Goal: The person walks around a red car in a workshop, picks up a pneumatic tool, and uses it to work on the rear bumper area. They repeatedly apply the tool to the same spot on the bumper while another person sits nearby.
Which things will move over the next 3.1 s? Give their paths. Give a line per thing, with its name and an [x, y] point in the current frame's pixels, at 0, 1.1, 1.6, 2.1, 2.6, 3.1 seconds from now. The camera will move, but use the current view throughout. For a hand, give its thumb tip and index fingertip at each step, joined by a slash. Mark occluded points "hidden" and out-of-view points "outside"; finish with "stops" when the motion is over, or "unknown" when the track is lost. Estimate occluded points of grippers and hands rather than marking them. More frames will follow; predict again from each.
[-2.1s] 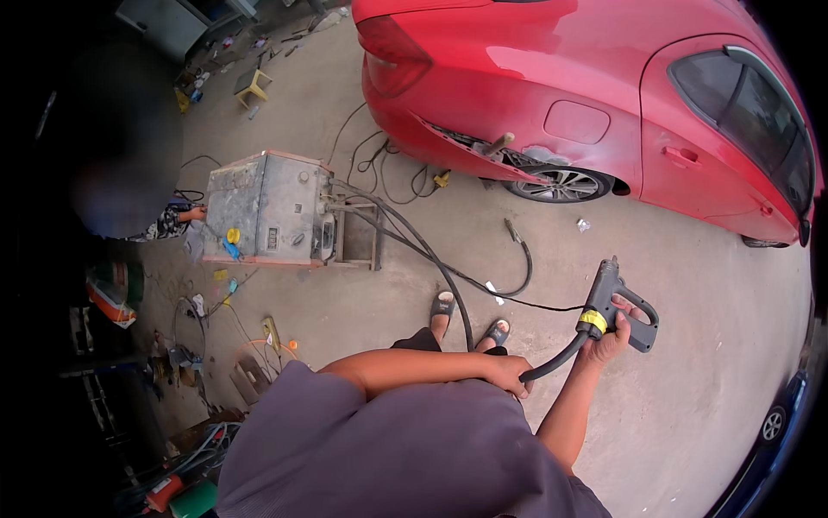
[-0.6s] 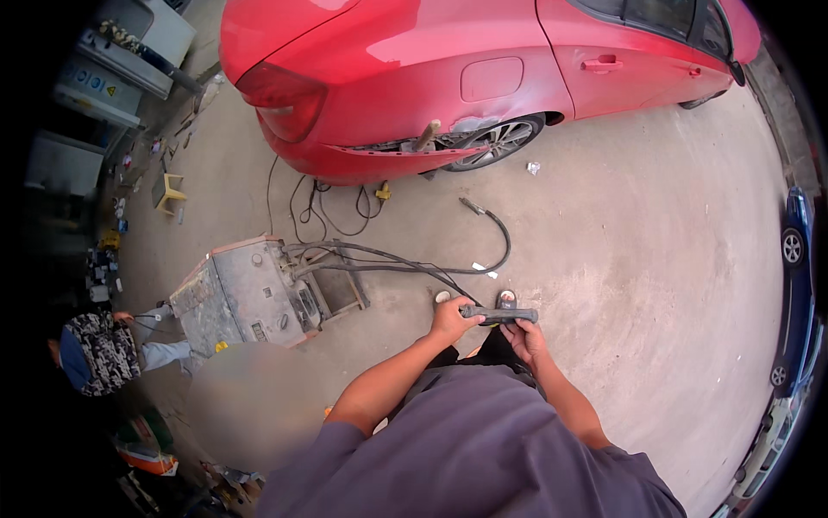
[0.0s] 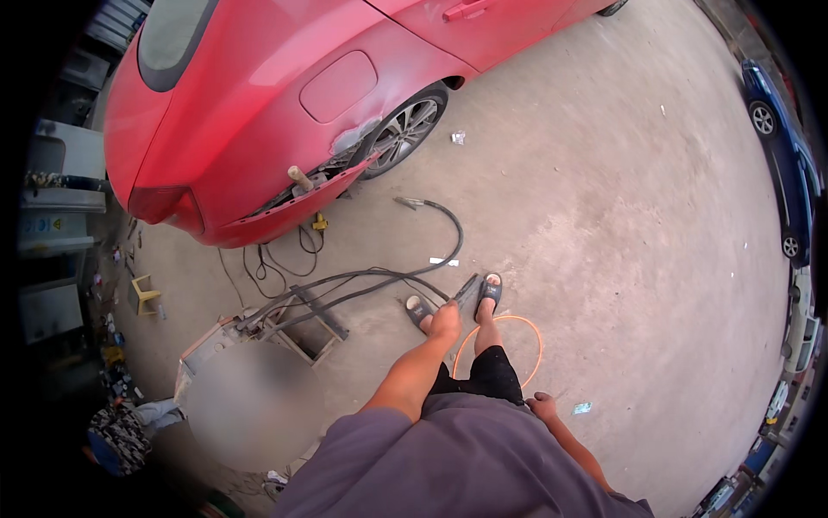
gray welding gun with yellow tape: [462, 293] [510, 207] stops
left hand: [457, 317]/[452, 311] [516, 297]/[509, 296] [417, 345]/[410, 348] [409, 368]/[402, 374] [439, 341]/[431, 338] [488, 365]/[479, 360]
right hand: [527, 400]/[536, 406] [575, 379]/[581, 382] [559, 359]/[565, 362] [541, 390]/[541, 395] [540, 413]/[541, 411] [573, 399]/[578, 392]

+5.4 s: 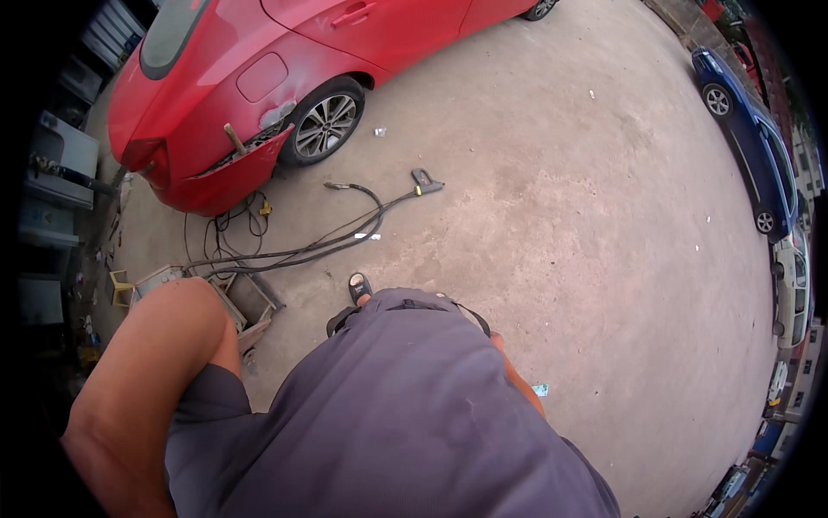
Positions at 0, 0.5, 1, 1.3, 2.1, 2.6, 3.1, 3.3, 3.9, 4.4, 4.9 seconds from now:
right hand: [479, 336]/[480, 338] [473, 344]/[476, 342] [473, 346]/[475, 343] [476, 342]/[475, 343] [470, 352]/[470, 354] [468, 347]/[468, 351] [465, 336]/[466, 342] [458, 328]/[460, 334] [416, 303]/[422, 309] [406, 287]/[413, 293] [442, 250]/[447, 252]

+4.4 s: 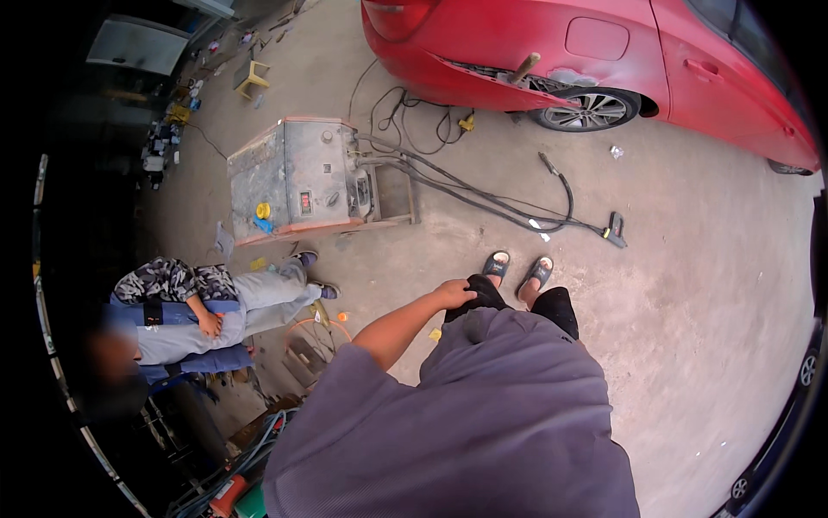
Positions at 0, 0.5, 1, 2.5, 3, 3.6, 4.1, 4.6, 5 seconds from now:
left hand: [476, 296]/[467, 290] [494, 268]/[487, 264] [500, 226]/[498, 225] [480, 216]/[481, 210] [488, 212]/[482, 210] [485, 215]/[480, 213] [490, 222]/[486, 219] [500, 257]/[495, 258] [496, 291]/[493, 290]
right hand: [559, 345]/[559, 354] [592, 317]/[593, 323] [605, 242]/[604, 246] [607, 234]/[604, 236] [604, 225]/[602, 227] [599, 221]/[598, 218] [576, 247]/[576, 242] [563, 276]/[563, 273] [530, 285]/[533, 281]

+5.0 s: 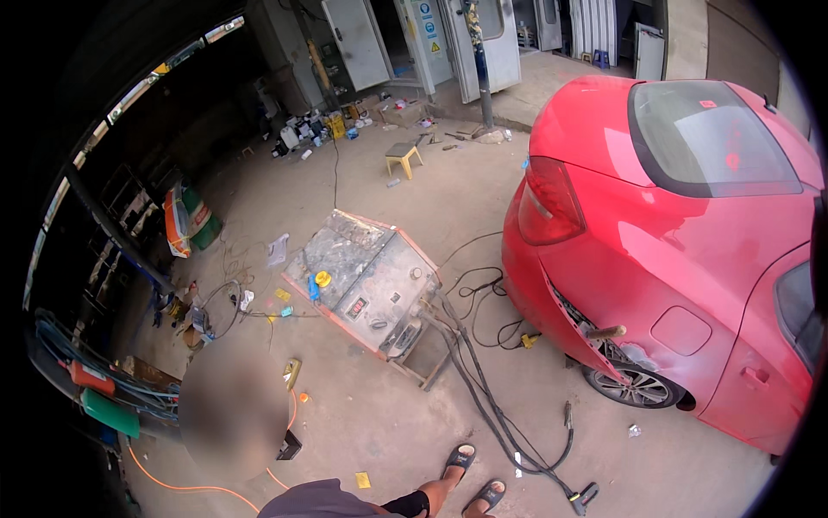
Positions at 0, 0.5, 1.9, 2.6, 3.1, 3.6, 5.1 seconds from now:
left hand: [443, 491]/[441, 487] [382, 485]/[382, 486] [256, 353]/[258, 362] [260, 284]/[261, 289] [288, 214]/[288, 216] [330, 171]/[332, 173] [416, 115]/[415, 119]
right hand: [475, 506]/[480, 505] [428, 485]/[440, 481] [283, 339]/[295, 346] [287, 258]/[294, 264] [314, 213]/[319, 219] [351, 196]/[353, 203] [463, 121]/[465, 125]

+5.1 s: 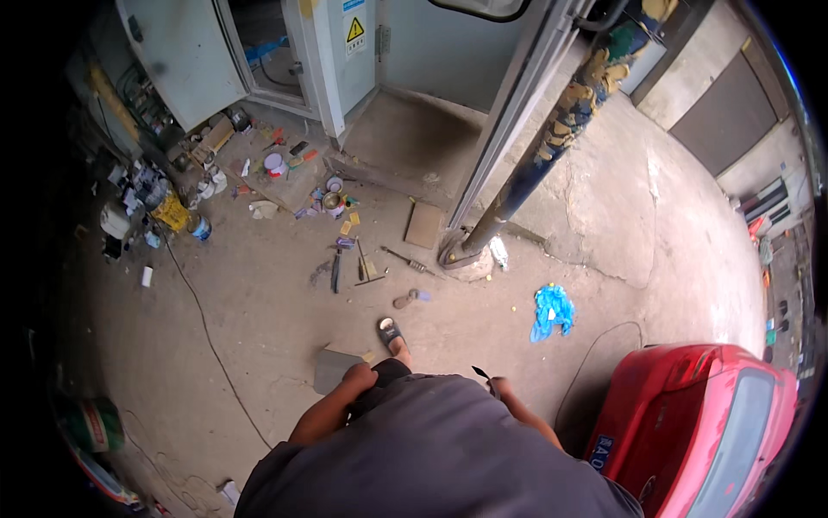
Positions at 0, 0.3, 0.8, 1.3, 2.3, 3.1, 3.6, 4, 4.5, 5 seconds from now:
metal slide hammer rod: [409, 262] [409, 262] [409, 262] [407, 260] [415, 318] [418, 493] outside outside outside outside
left hand: [374, 372]/[368, 371] [381, 362]/[375, 364] [406, 357]/[398, 358] [402, 350]/[396, 349] [411, 346]/[399, 336] [441, 469]/[451, 472] [457, 492]/[462, 491] outside outside outside
right hand: [486, 382]/[486, 384] [492, 359]/[496, 355] [446, 291]/[449, 288] [435, 282]/[438, 281] [474, 310]/[474, 311] [359, 376]/[358, 368] [332, 461]/[331, 452] [272, 505]/[271, 501] outside outside

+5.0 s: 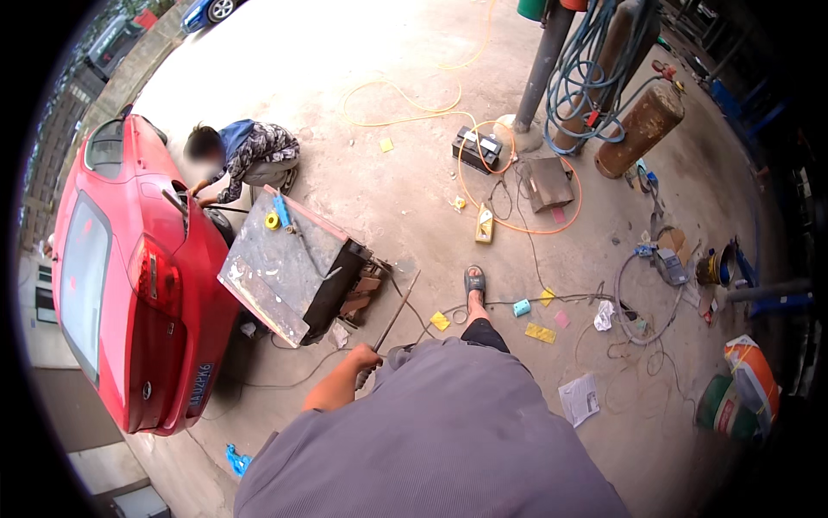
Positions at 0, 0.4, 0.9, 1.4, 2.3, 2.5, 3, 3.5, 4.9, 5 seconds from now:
gray welding gun with yellow tape: hidden hidden hidden hidden [251, 162] [251, 162] [251, 162] [252, 168] [190, 134] [193, 118]
metal slide hammer rod: [387, 330] [397, 261] [360, 182] [290, 149] [232, 152] [235, 158] [258, 171] [255, 185] [230, 189] [227, 189]
left hand: [379, 362]/[374, 362] [405, 294]/[401, 303] [376, 199]/[375, 207] [311, 146]/[316, 151] [244, 138]/[247, 136] [244, 145]/[247, 144] [263, 156]/[264, 157] [262, 175]/[264, 176] [230, 172]/[234, 169] [230, 170]/[234, 168]
right hand: [528, 407]/[527, 407] [591, 274]/[591, 272] [528, 211]/[525, 211] [463, 116]/[462, 117] [308, 82]/[311, 80] [284, 94]/[286, 92] [264, 149]/[267, 148] [258, 168]/[256, 163] [196, 130]/[193, 126] [199, 110]/[197, 108]

